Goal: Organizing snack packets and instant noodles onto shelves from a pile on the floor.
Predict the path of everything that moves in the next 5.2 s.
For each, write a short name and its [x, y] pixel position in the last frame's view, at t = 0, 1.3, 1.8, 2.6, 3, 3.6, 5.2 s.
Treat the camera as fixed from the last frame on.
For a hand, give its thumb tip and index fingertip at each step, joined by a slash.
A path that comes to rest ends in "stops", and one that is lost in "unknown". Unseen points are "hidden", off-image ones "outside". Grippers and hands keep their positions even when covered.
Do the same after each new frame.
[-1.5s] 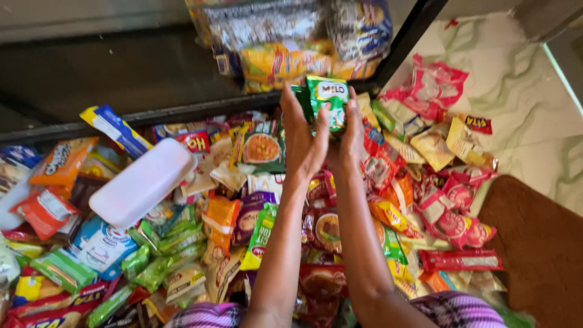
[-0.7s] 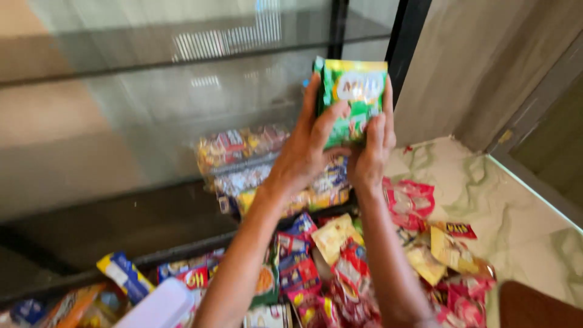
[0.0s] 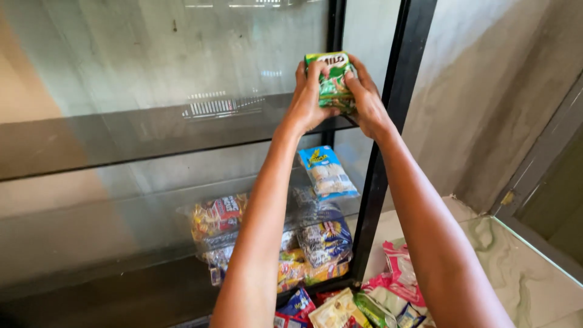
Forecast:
left hand: [339, 113]/[323, 72] [328, 95]/[323, 67] [323, 100]/[315, 63] [321, 100]/[304, 69] [322, 107]/[316, 79] [323, 100]/[313, 74] [325, 101]/[324, 75]
right hand: [347, 72]/[345, 56] [341, 68]/[347, 56] [337, 86]/[342, 61] [330, 97]/[324, 70] [326, 98]/[323, 69] [326, 98]/[329, 66] [324, 104]/[325, 76]

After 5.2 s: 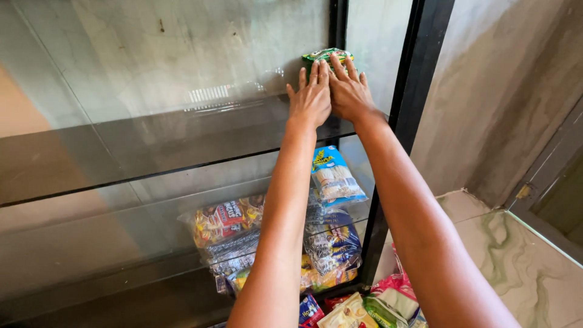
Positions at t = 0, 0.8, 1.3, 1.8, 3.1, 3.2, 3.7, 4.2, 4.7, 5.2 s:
stack of green Milo sachets: [326, 69] [323, 72] [315, 57] stops
dark green and yellow Pancit Canton packet: hidden hidden hidden outside [263, 319] [269, 323] [285, 304] [295, 314] [295, 304] [311, 274]
left hand: [323, 91]/[322, 61] [323, 90]/[320, 64] [334, 85]/[341, 53] unknown
right hand: [322, 94]/[323, 62] [323, 94]/[320, 66] [334, 79]/[332, 60] [330, 191]/[329, 187] [297, 303]/[300, 284] [299, 289]/[301, 279] [324, 267]/[329, 264] [320, 268]/[318, 271] [329, 254]/[321, 256] [328, 258]/[340, 230]

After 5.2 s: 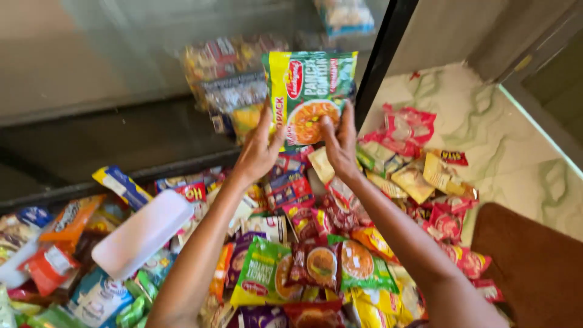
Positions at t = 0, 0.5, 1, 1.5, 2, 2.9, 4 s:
dark green and yellow Pancit Canton packet: [310, 98] outside outside outside outside outside outside
left hand: [279, 121]/[271, 99] outside outside outside outside outside outside
right hand: [322, 120]/[336, 96] outside outside outside outside outside outside

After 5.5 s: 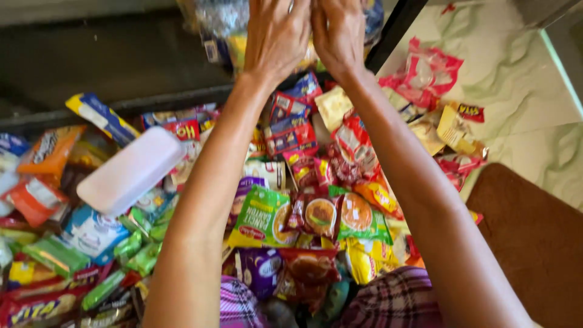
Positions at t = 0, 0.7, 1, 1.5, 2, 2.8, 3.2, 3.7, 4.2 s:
red Ho-Mi noodle packet: [291, 138] [276, 126] [267, 124] [283, 104] [309, 61] outside outside outside outside
right hand: [319, 7]/[320, 4] [283, 134]/[284, 119] [281, 129]/[276, 125] [306, 95]/[306, 98] [335, 54]/[342, 37] outside outside outside outside

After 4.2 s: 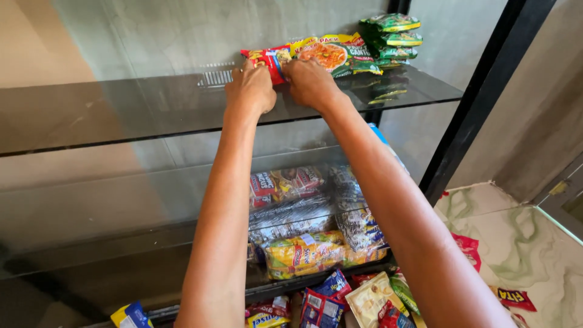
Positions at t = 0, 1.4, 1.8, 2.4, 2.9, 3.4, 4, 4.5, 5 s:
red Ho-Mi noodle packet: [269, 64] hidden hidden hidden hidden hidden [292, 67] stops
dark red Spicy Labuyo Beef noodle packet: outside outside outside [368, 306] [350, 279] [358, 266] [355, 155] [290, 79] [294, 102]
right hand: [293, 81]/[288, 78] [348, 239]/[343, 236] outside/[357, 317] [358, 283]/[363, 282] [375, 248]/[378, 257] [388, 243]/[389, 247] [396, 151]/[396, 132] [330, 68]/[327, 66] [326, 64]/[331, 69]

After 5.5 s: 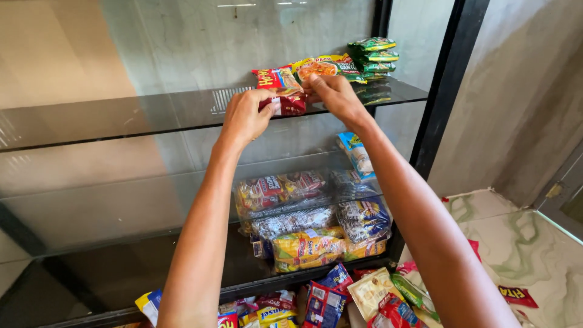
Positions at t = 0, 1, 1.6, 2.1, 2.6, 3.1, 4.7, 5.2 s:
red Ho-Mi noodle packet: [278, 80] [276, 73] [269, 70] [270, 82] [274, 78] [267, 74] hidden hidden
dark red Spicy Labuyo Beef noodle packet: [284, 104] [274, 102] [274, 102] [274, 102] [274, 102] [275, 95] hidden hidden
left hand: [276, 108]/[276, 96] [261, 78]/[267, 79] [269, 77]/[269, 71] [262, 81]/[260, 86] [261, 70]/[252, 86] [254, 54]/[244, 76] unknown
right hand: [311, 78]/[302, 87] [284, 80]/[285, 80] [276, 86]/[282, 79] [284, 85]/[280, 81] [287, 79]/[289, 80] [277, 77]/[300, 87] unknown

